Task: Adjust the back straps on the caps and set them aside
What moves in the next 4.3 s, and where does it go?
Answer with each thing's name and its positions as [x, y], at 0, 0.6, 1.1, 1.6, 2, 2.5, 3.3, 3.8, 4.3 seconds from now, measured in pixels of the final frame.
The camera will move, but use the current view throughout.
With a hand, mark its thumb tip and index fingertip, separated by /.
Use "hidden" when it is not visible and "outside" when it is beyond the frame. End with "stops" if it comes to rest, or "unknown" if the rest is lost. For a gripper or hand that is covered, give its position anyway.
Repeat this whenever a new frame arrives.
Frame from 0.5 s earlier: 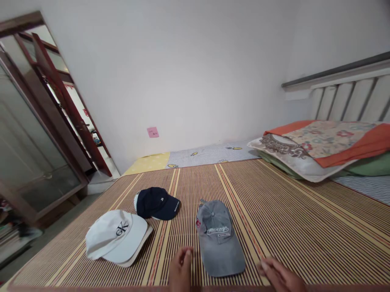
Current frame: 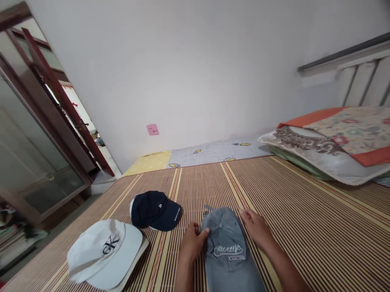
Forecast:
gray baseball cap: [229, 251] [224, 247] [223, 241] [218, 240] [220, 238] [228, 237] [232, 240] [231, 241] [229, 242]
left hand: [207, 228]/[200, 227] [198, 217]/[203, 218] [196, 222]/[203, 221] [191, 217]/[194, 214] [191, 224]/[197, 220] [194, 225]/[199, 216] [211, 222]/[204, 211] [214, 227]/[203, 210] [215, 229]/[205, 209]
right hand: [237, 209]/[238, 215] [234, 211]/[230, 218] [238, 207]/[235, 205] [231, 207]/[220, 218] [231, 212]/[222, 211] [243, 216]/[231, 209] [237, 217]/[229, 207] [237, 219]/[230, 209] [237, 229]/[229, 214]

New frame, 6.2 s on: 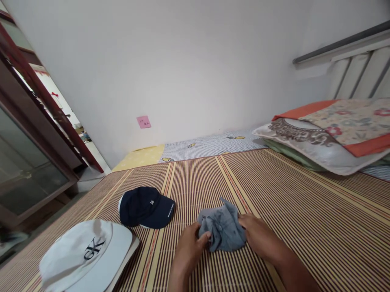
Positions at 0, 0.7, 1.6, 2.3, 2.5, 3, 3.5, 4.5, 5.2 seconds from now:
gray baseball cap: [223, 228] [229, 245] [232, 245] [232, 251] [231, 250] [231, 244] [230, 248] [229, 251] [229, 253]
left hand: [210, 236]/[208, 238] [200, 237]/[198, 231] [210, 232]/[210, 230] [218, 237]/[213, 233] [216, 234]/[212, 233] [210, 226]/[211, 229] [212, 227]/[212, 233] stops
right hand: [240, 230]/[237, 235] [239, 227]/[240, 230] [234, 212]/[230, 207] [226, 230]/[222, 235] [225, 227]/[221, 233] [230, 217]/[226, 223] [225, 222]/[222, 224] [218, 224]/[221, 229] [217, 229]/[220, 234]

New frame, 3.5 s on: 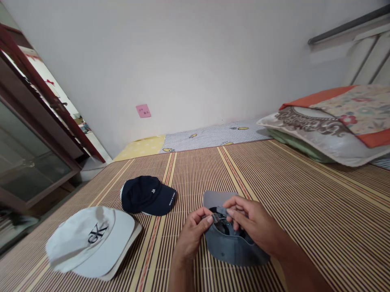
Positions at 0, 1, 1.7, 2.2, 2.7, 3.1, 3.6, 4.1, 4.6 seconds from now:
left hand: [213, 216]/[212, 221] [212, 217]/[213, 220] [212, 218]/[212, 221] [217, 220]/[217, 226] [214, 219]/[214, 226] [215, 221]/[215, 229] [217, 222]/[216, 231] [217, 220]/[215, 227] [202, 207]/[219, 222]
right hand: [227, 211]/[224, 212] [220, 213]/[222, 217] [218, 218]/[222, 222] [219, 215]/[214, 218] [235, 231]/[230, 231] [233, 227]/[229, 229] [224, 226]/[227, 233] [222, 218]/[229, 230] [222, 213]/[227, 222]

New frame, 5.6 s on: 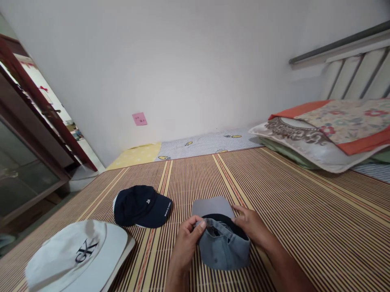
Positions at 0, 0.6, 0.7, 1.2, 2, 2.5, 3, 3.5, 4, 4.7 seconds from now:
gray baseball cap: [221, 235] [219, 233] [215, 234] [217, 232] [219, 234] [217, 249] [216, 250] [222, 242] [223, 241] [221, 248]
left hand: [205, 220]/[205, 229] [208, 220]/[203, 231] [203, 217]/[199, 228] [196, 216]/[200, 226] [201, 224]/[200, 234] [204, 223]/[202, 229] [206, 222]/[201, 232] [204, 222]/[199, 230] [207, 223]/[199, 230] [208, 222]/[201, 230]
right hand: [232, 218]/[228, 206] [223, 215]/[218, 206] [222, 232]/[214, 217] [225, 219]/[230, 224] [226, 213]/[229, 221] [213, 238]/[205, 227] [215, 238]/[213, 233] [217, 226]/[212, 229] [226, 232]/[220, 226] [217, 240]/[214, 236]

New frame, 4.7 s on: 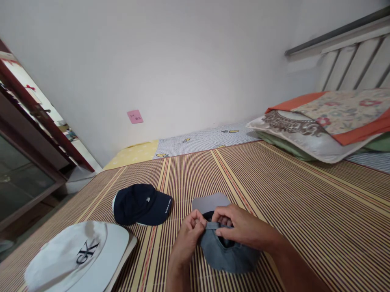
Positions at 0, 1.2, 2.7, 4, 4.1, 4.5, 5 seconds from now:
left hand: [209, 218]/[202, 226] [225, 230]/[229, 228] [220, 220]/[219, 228] [217, 217]/[216, 229] [217, 218]/[216, 230] [218, 217]/[220, 232] [217, 216]/[220, 230]
right hand: [218, 234]/[215, 231] [216, 214]/[221, 218] [224, 221]/[222, 221] [224, 222]/[225, 224] [224, 224]/[226, 225] [222, 225]/[219, 225] [223, 229]/[220, 222]

